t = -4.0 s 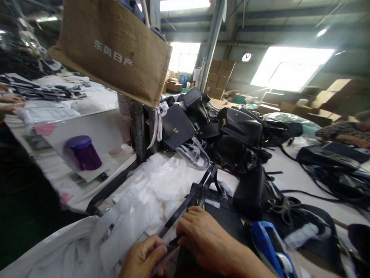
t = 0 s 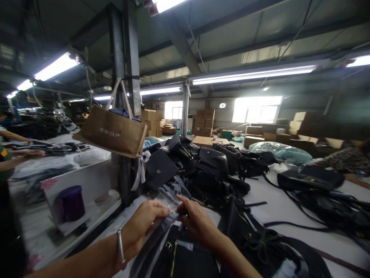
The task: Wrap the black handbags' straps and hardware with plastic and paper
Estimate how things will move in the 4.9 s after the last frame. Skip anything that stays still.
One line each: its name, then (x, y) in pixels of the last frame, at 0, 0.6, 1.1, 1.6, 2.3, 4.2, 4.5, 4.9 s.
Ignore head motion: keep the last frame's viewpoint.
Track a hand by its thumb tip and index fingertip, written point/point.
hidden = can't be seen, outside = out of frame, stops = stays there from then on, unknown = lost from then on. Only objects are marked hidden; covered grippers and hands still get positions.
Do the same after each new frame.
black handbag with gold zipper: (188, 259) (183, 253) (189, 251) (189, 252) (188, 249) outside outside (184, 275)
clear plastic strap sleeve: (153, 243) (154, 238) (162, 239) (157, 241) (160, 239) outside outside outside
right hand: (179, 218)/(174, 204) (181, 215)/(178, 217) (187, 213)/(181, 208) (189, 217)/(181, 211) (184, 216)/(189, 217) (175, 244)/(178, 249) (171, 243)/(176, 246) (170, 240)/(171, 240)

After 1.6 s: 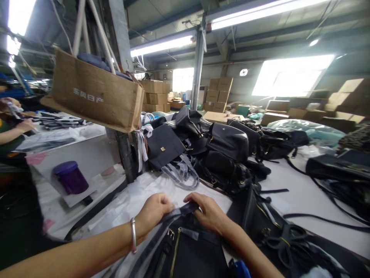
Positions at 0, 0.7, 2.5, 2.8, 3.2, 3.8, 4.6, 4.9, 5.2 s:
black handbag with gold zipper: (194, 253) (194, 251) outside outside outside (194, 272) (195, 277) stops
clear plastic strap sleeve: (153, 239) (156, 241) outside outside outside (144, 274) (148, 277) (148, 271) (148, 267)
right hand: (197, 211)/(187, 202) (190, 211)/(196, 211) (175, 252)/(181, 255) (170, 253)/(177, 252) (169, 247)/(171, 242) (181, 241)/(183, 236) (180, 244)/(180, 237) (180, 235)/(182, 235) (185, 228)/(185, 230)

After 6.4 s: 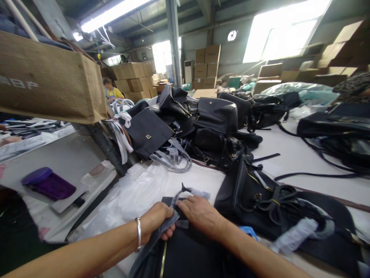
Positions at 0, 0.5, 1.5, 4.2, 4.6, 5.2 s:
black handbag with gold zipper: (188, 249) (187, 247) (186, 247) (190, 216) (183, 242) (180, 240)
clear plastic strap sleeve: (149, 246) (151, 244) (155, 237) (200, 157) (186, 166) (190, 167)
right hand: (183, 212)/(182, 209) (188, 213)/(184, 206) (180, 208)/(176, 207) (203, 147)/(201, 156) (171, 191)/(177, 193) (182, 191)/(188, 194)

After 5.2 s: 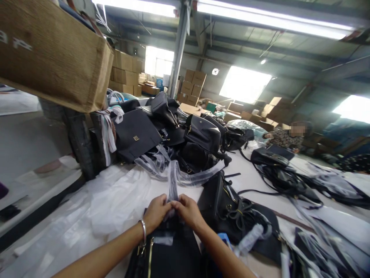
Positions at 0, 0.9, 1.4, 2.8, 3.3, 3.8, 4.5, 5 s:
black handbag with gold zipper: (166, 253) (168, 256) (168, 257) (171, 229) (167, 227) (163, 226) (167, 247) (170, 252)
clear plastic strap sleeve: (185, 178) (223, 185) stops
clear plastic strap sleeve: hidden (176, 177) (176, 179) (187, 187) (180, 161) (188, 191) (186, 195) (190, 195)
left hand: (175, 204)/(171, 207) (184, 186)/(184, 193) (183, 187)/(183, 194) (196, 179)/(195, 185) (190, 182)/(187, 197) (191, 222)/(190, 235) (193, 184)/(194, 193) (198, 195)/(200, 203)
right hand: (173, 201)/(178, 205) (176, 212)/(177, 219) (178, 211)/(179, 211) (192, 205)/(184, 213) (207, 195)/(185, 198) (195, 184)/(186, 192) (190, 209)/(182, 217) (193, 206)/(186, 213)

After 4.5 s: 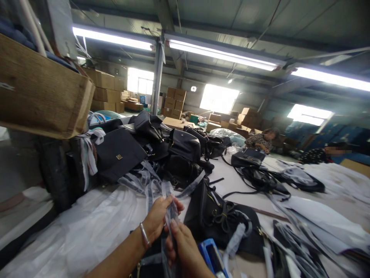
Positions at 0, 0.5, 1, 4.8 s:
black handbag with gold zipper: (153, 261) (156, 265) (154, 270) (146, 267)
clear plastic strap sleeve: (188, 189) (188, 189) (188, 189) (173, 192)
clear plastic strap sleeve: (170, 205) (173, 204) (176, 188) hidden
left hand: (175, 194)/(177, 202) (181, 203)/(184, 211) (183, 163)/(187, 167) (159, 202)/(161, 205)
right hand: (173, 217)/(167, 228) (176, 214)/(172, 223) (171, 202)/(169, 209) (158, 211)/(153, 219)

